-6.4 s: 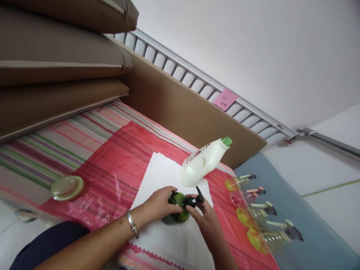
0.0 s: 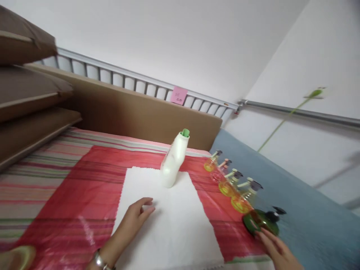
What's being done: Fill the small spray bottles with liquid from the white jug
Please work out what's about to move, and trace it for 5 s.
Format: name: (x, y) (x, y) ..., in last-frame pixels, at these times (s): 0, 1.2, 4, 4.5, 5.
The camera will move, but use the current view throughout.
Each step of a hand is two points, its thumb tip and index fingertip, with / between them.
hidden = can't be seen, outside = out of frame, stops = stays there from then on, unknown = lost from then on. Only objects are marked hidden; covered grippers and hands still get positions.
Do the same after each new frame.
left hand: (153, 206)/(153, 201) (132, 185)/(132, 213) unknown

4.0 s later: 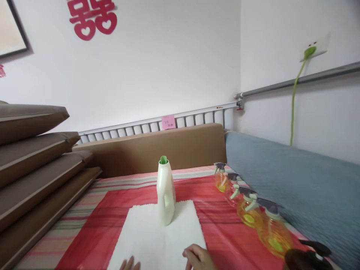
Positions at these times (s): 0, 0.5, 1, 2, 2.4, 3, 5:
white jug with green spout: (165, 192) (165, 192) (165, 192) (165, 192) (165, 192) (165, 192) (142, 242)
right hand: (184, 247)/(183, 256) (193, 242)/(192, 230) (208, 253)/(201, 222) (213, 250)/(211, 218) (213, 250)/(212, 219) (203, 239)/(210, 216) outside

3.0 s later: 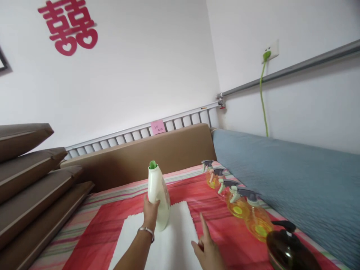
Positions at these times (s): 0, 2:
white jug with green spout: (158, 197) (135, 254)
left hand: (158, 198)/(149, 190) (121, 263)/(116, 252)
right hand: (195, 238)/(201, 215) outside

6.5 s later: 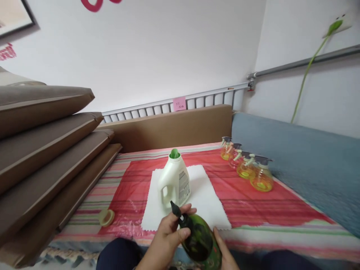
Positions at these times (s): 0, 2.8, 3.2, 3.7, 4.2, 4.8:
dark green bottle: (200, 241) hidden (260, 174) (253, 165) (248, 157) (239, 152)
black pump head with tube: (180, 214) (145, 196) stops
white jug with green spout: (174, 184) (180, 186) (196, 180) (198, 179) stops
left hand: (191, 228)/(189, 207) (173, 190)/(172, 176) (186, 182)/(191, 169) (188, 178)/(194, 167) stops

